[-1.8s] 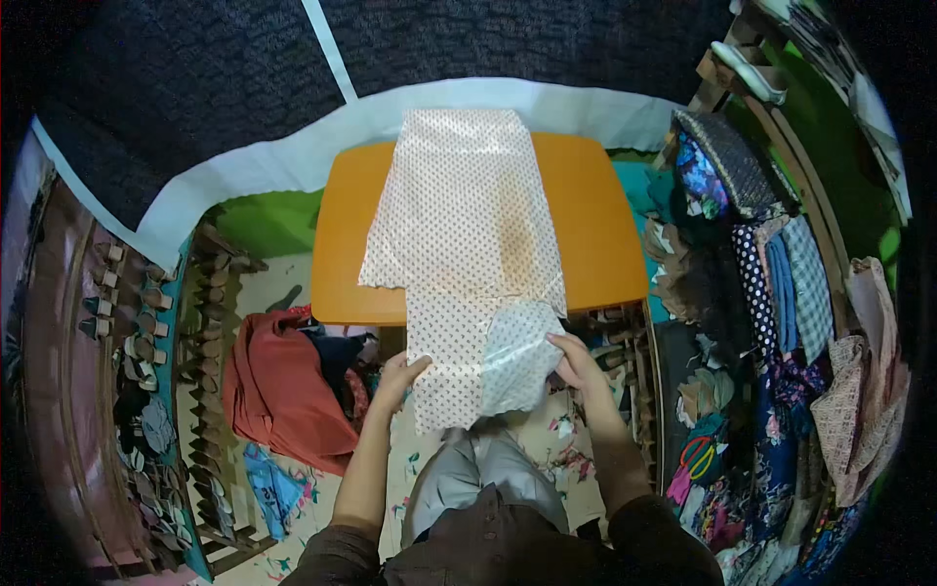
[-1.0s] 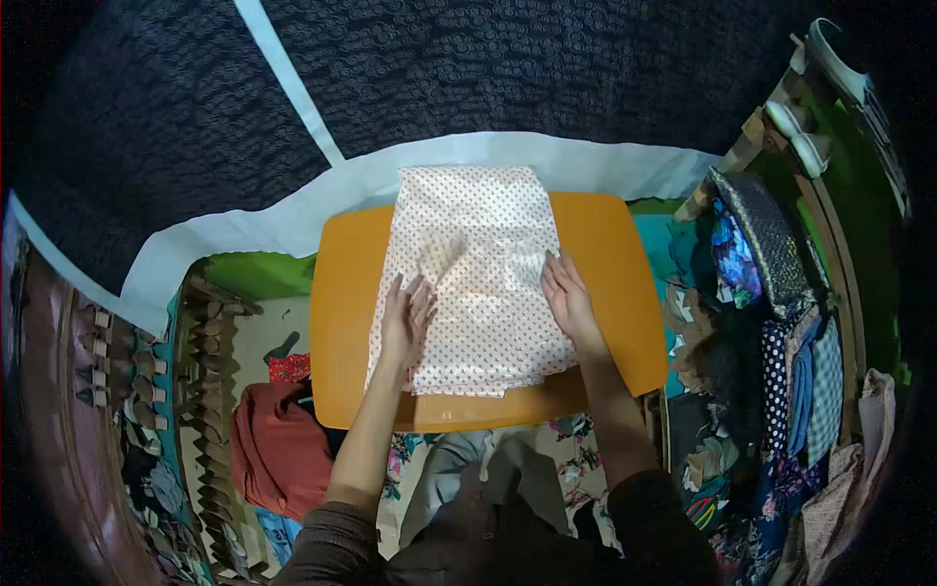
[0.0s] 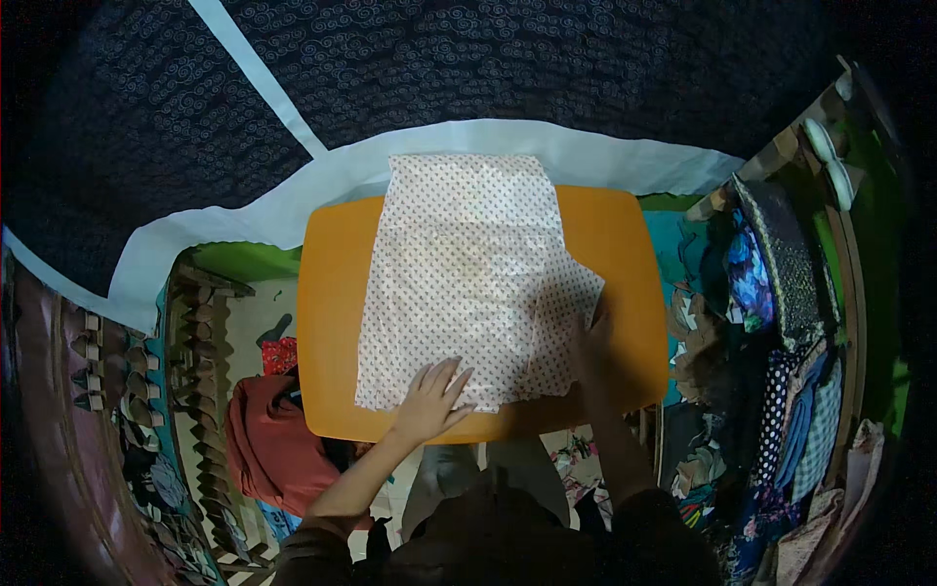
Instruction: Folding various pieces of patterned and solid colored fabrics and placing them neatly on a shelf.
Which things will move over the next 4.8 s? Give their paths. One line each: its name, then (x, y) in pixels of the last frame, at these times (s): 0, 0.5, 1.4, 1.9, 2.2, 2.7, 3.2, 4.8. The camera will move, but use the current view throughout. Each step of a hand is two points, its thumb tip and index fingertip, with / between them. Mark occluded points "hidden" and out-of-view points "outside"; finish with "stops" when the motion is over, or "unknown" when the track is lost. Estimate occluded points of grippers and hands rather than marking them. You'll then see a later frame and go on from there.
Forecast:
pale pink polka-dot fabric: (471, 286) (473, 288) (476, 341) (470, 309) (466, 310) (466, 310) (483, 303) (489, 316)
left hand: (473, 407)/(470, 370) (518, 353)/(499, 329) (425, 440)/(446, 419) (427, 263)/(417, 230) (437, 321)/(426, 289) (445, 395)/(440, 349) (440, 322)/(453, 306) (415, 343)/(435, 330)
right hand: (578, 315)/(608, 306) (569, 288)/(569, 268) (553, 400)/(540, 400) (519, 248)/(525, 218) (514, 295)/(514, 267) (487, 392)/(475, 360) (552, 314)/(540, 296) (537, 364)/(515, 347)

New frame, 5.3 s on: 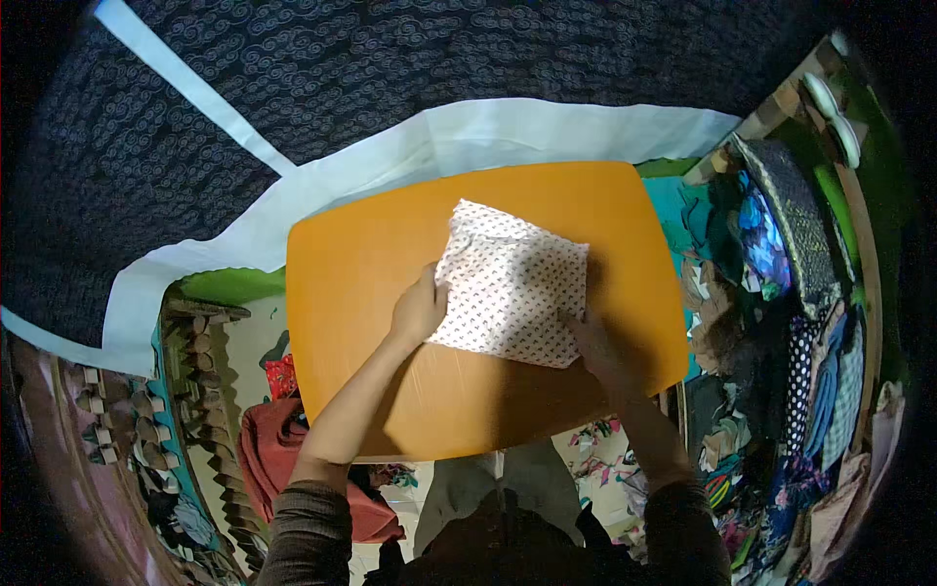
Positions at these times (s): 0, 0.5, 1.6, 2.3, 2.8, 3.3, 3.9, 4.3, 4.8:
pale pink polka-dot fabric: (509, 289) (496, 286) (751, 280) (822, 230) (822, 223) (829, 230) (823, 265) stops
left hand: (447, 284)/(433, 259) (481, 310)/(475, 277) (683, 200)/(665, 195) (791, 159)/(776, 158) (787, 251)/(802, 242) (782, 240)/(793, 225) (418, 413)/(407, 404) (359, 528)/(350, 526) (339, 532)/(331, 528)
right hand: (561, 310)/(565, 298) (531, 305)/(542, 276) (755, 311)/(755, 299) (824, 275)/(834, 278) (796, 259)/(816, 256) (791, 258)/(807, 255) (430, 397)/(419, 384) (349, 517)/(341, 509) (325, 522)/(324, 513)

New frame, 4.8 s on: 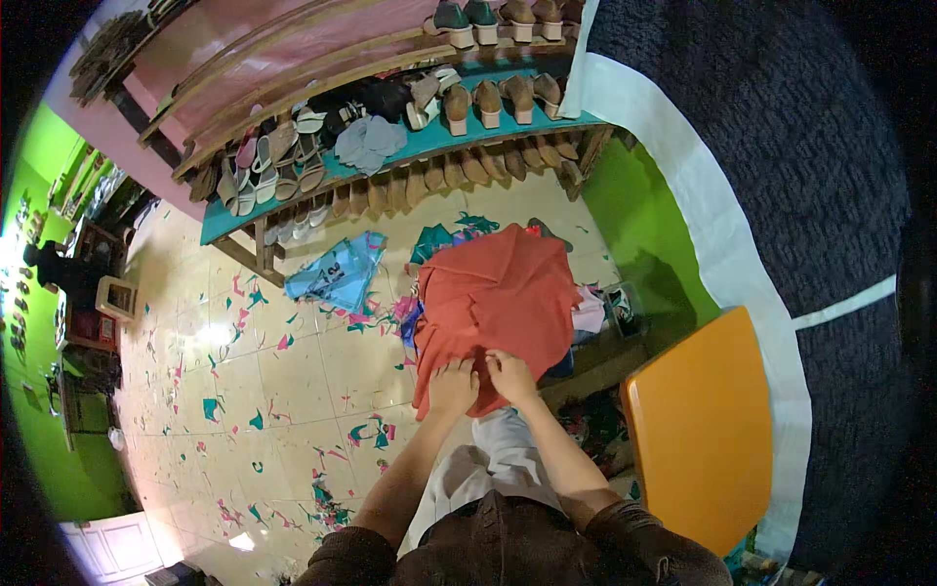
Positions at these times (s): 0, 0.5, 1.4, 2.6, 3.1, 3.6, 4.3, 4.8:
rust-red fabric: (495, 308) (501, 309) (495, 307) (553, 509) (599, 585) outside (724, 506) (748, 481)
left hand: (475, 376)/(471, 363) (483, 321)/(480, 288) (452, 392)/(466, 373) (567, 458)/(600, 464) (588, 514)/(599, 510) (665, 516)/(687, 520) (788, 392)/(792, 384) (825, 376)/(827, 364)
right hand: (487, 360)/(489, 353) (500, 314)/(509, 312) (527, 342)/(522, 340) outside unknown

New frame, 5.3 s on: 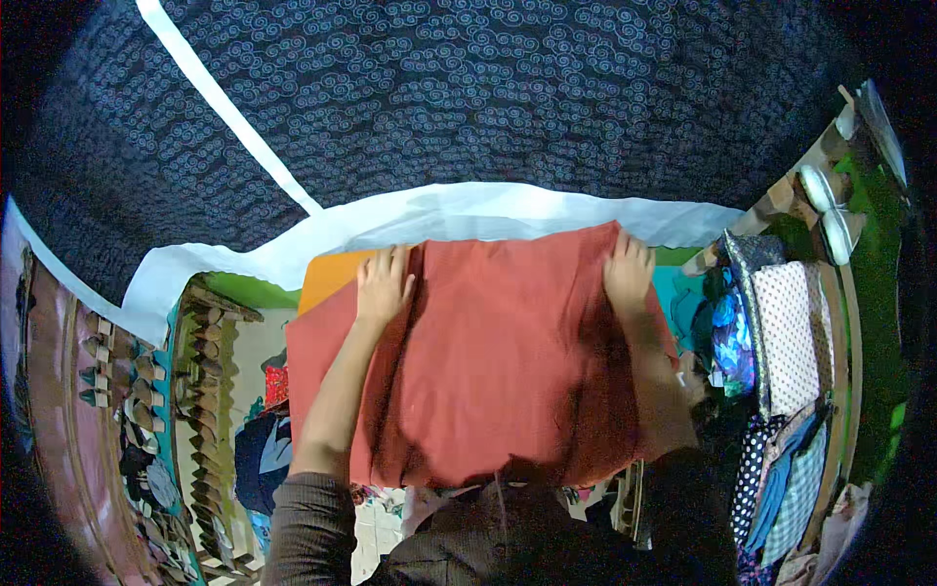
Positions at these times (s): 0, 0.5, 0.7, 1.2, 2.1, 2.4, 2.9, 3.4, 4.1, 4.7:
rust-red fabric: (490, 359) (470, 357) (468, 362) (461, 364) (481, 370) (484, 378) (509, 395) (530, 388) (560, 360) (546, 350)
left hand: (410, 277)/(403, 251) (376, 379)/(365, 357) (322, 356)/(309, 338) (305, 328)/(299, 321) (310, 401)/(309, 387) (361, 442)/(346, 433) (471, 432)/(481, 433) (544, 399)/(561, 358) (467, 290)/(461, 270) (437, 268)/(415, 246)
right hand: (605, 254)/(620, 240) (458, 384)/(468, 358) (411, 403)/(423, 379) (352, 423)/(368, 401) (414, 373)/(409, 366) (420, 420)/(457, 402) (458, 490)/(490, 468) (611, 419)/(624, 396) (716, 302)/(723, 295) (666, 241)/(667, 235)

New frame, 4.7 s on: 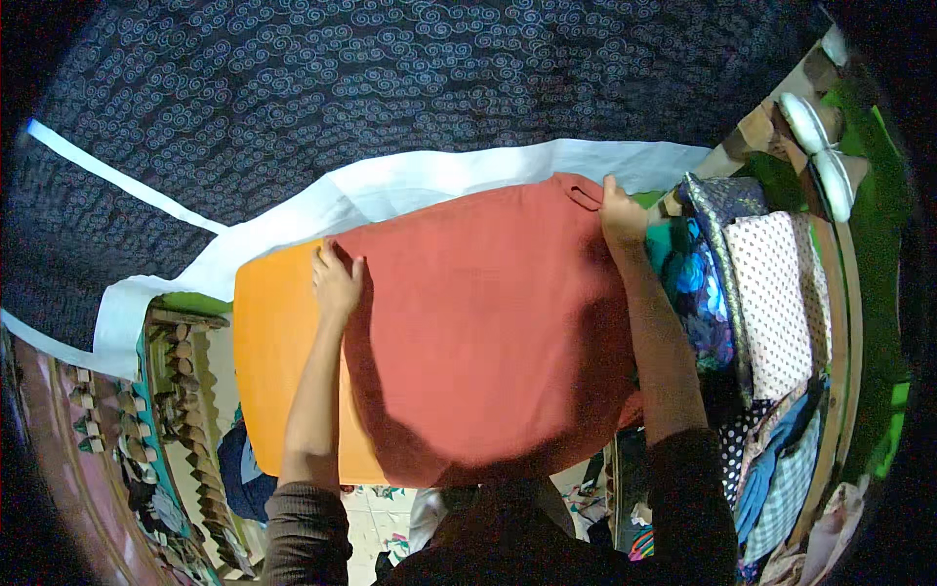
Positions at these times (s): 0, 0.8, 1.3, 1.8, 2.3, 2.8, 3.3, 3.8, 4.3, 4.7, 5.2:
rust-red fabric: (490, 325) (480, 329) (442, 325) (369, 347) (386, 346) (386, 346) (386, 346) (395, 346) (394, 376) (406, 385) (405, 394)
left hand: (353, 258)/(327, 240) (366, 253)/(353, 228) (278, 291)/(269, 295) (207, 346)/(200, 337) (344, 439)/(345, 412) (313, 461)/(308, 437) (304, 465)/(316, 453) (339, 483)/(358, 478) (312, 485)/(295, 474) (344, 512)/(350, 490) (387, 554)/(385, 537)
right hand: (612, 190)/(612, 183) (467, 369)/(486, 334) unknown

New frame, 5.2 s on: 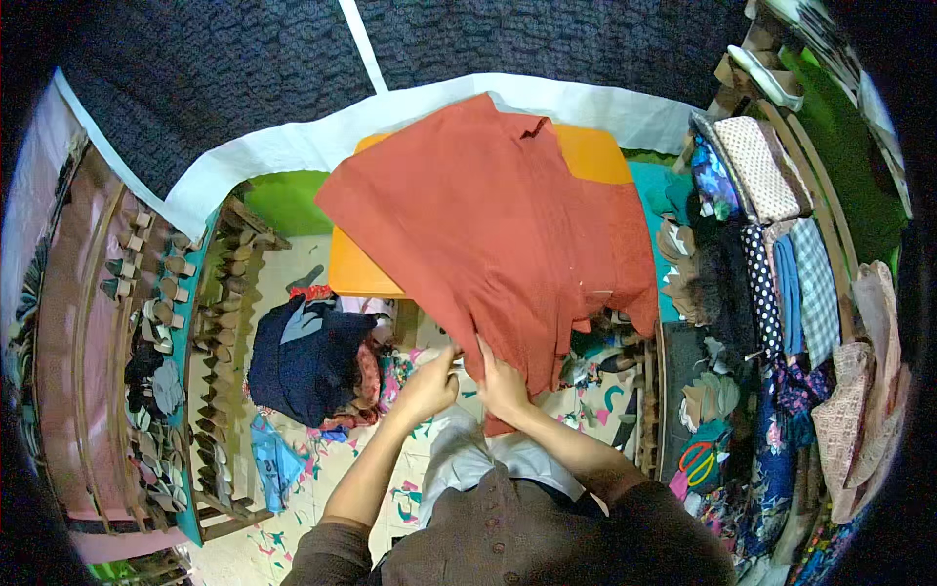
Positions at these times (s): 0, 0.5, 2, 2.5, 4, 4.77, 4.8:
rust-red fabric: (490, 242) (498, 222) (461, 209) (450, 208) (471, 228) (461, 172) (457, 171)
left hand: (450, 372)/(455, 347) (478, 331)/(482, 321) (333, 203)/(311, 214) (396, 277)/(368, 268) (573, 262)/(591, 242) (526, 211)/(497, 181) (511, 212)/(481, 184)
right hand: (477, 381)/(483, 338) (517, 374)/(531, 336) (418, 146)/(415, 121) (438, 227)/(434, 204) (608, 278)/(605, 282) (501, 141)/(486, 113) (478, 152)/(458, 126)

